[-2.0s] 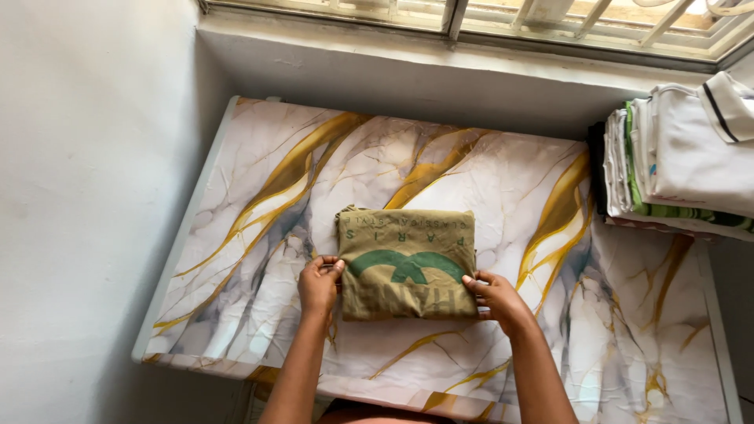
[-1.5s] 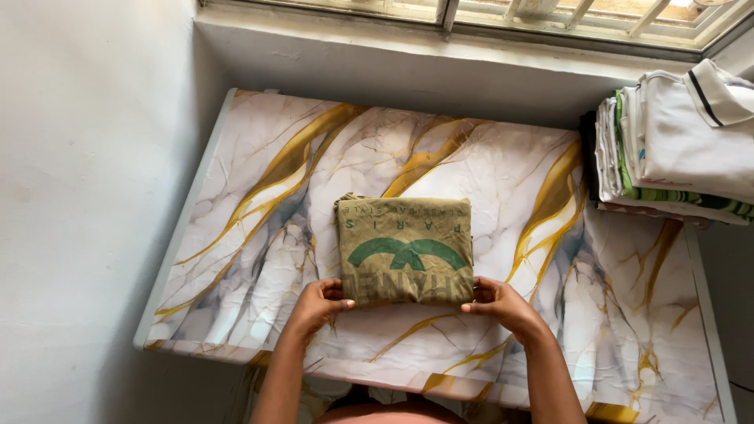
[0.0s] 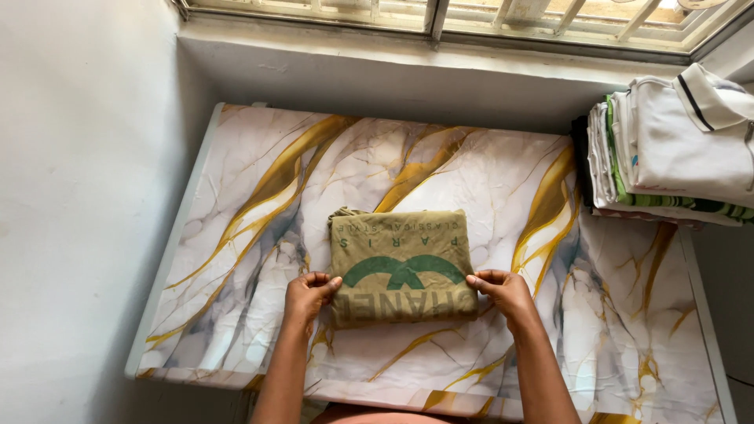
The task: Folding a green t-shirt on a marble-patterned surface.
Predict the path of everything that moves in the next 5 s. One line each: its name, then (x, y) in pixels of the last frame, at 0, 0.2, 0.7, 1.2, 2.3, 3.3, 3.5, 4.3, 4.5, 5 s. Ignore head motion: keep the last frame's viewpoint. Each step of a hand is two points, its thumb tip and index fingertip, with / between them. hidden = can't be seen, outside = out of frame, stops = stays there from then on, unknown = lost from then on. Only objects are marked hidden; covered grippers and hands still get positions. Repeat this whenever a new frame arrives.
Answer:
left hand: (338, 277)/(331, 277) (339, 253)/(336, 254) (332, 228)/(327, 227) (334, 213)/(332, 230) (346, 303)/(337, 295) (395, 281)/(392, 264) (405, 286)/(401, 253) (398, 254)/(382, 218) (385, 266)/(372, 227) (435, 333)/(426, 274)
right hand: (472, 276)/(473, 275) (470, 249)/(467, 253) (466, 233)/(472, 235) (457, 203)/(458, 223) (465, 306)/(462, 302) (426, 273)/(435, 250) (411, 272)/(415, 242) (412, 242)/(431, 208) (428, 246)/(449, 212) (445, 279)/(470, 251)

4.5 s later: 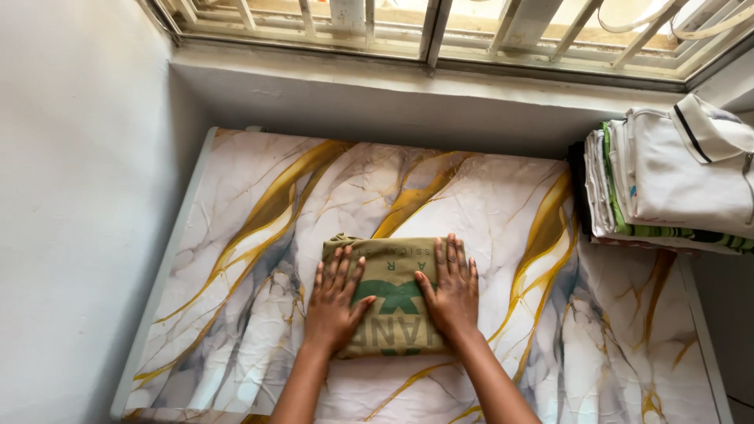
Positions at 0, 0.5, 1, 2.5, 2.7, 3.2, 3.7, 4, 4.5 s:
olive green printed t-shirt: (396, 296) (393, 300) (391, 303) (393, 239) (400, 249) (406, 297) (407, 300) (405, 297) (402, 295)
left hand: (374, 296)/(360, 256) (427, 367)/(416, 305) (420, 345)/(428, 308) (320, 227)/(327, 219) (330, 261)/(334, 257) (342, 302)/(329, 298) (349, 285)/(342, 280) (347, 262)/(341, 257) (355, 246)/(358, 232)
right hand: (417, 274)/(439, 239) (436, 307)/(460, 277) (444, 314)/(464, 285) (463, 236)/(482, 215) (464, 252)/(487, 222) (461, 304)/(482, 282) (464, 289)/(474, 277) (467, 274)/(468, 267) (462, 256)/(468, 249)

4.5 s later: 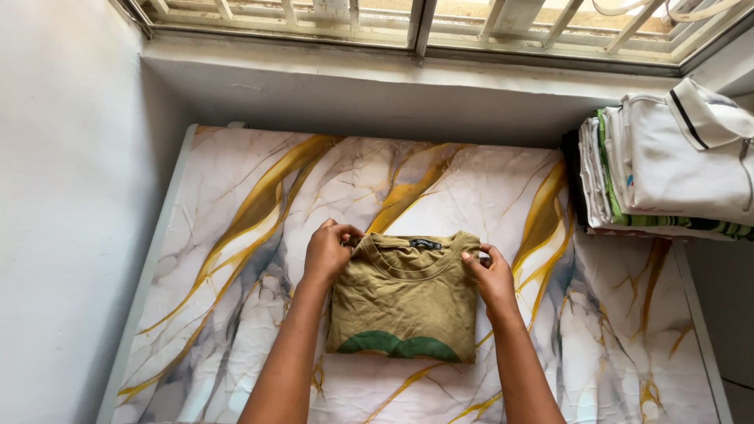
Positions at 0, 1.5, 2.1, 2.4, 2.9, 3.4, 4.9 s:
left hand: (355, 247)/(357, 232) (342, 271)/(335, 269) (343, 261)/(339, 259) (346, 254)/(336, 245) (341, 272)/(329, 263) (347, 339)/(341, 331) (336, 349)/(327, 339)
right hand: (464, 254)/(470, 246) (471, 272)/(471, 271) (471, 269)/(470, 269) (468, 255)/(468, 250) (474, 271)/(476, 264) (459, 343)/(459, 323) (475, 367)/(487, 359)

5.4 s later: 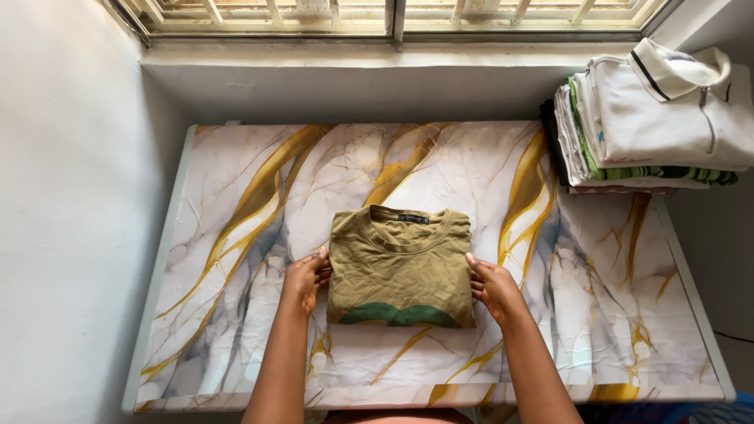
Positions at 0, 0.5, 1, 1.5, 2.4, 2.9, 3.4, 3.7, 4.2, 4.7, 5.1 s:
left hand: (327, 253)/(329, 256) (332, 243)/(325, 237) (333, 217)/(327, 211) (331, 261)/(322, 255) (340, 303)/(326, 284) (381, 253)/(366, 235) (400, 259)/(369, 220) (401, 256)/(371, 219) (401, 260)/(369, 222) (377, 253)/(350, 225) (355, 265)/(339, 259)
right hand: (468, 258)/(460, 265) (471, 248)/(474, 246) (465, 227)/(466, 227) (469, 265)/(473, 263) (465, 324)/(478, 305) (428, 252)/(449, 231) (412, 248)/(444, 221) (412, 245)/(442, 217) (410, 247)/(441, 217) (432, 252)/(463, 224) (447, 267)/(469, 249)

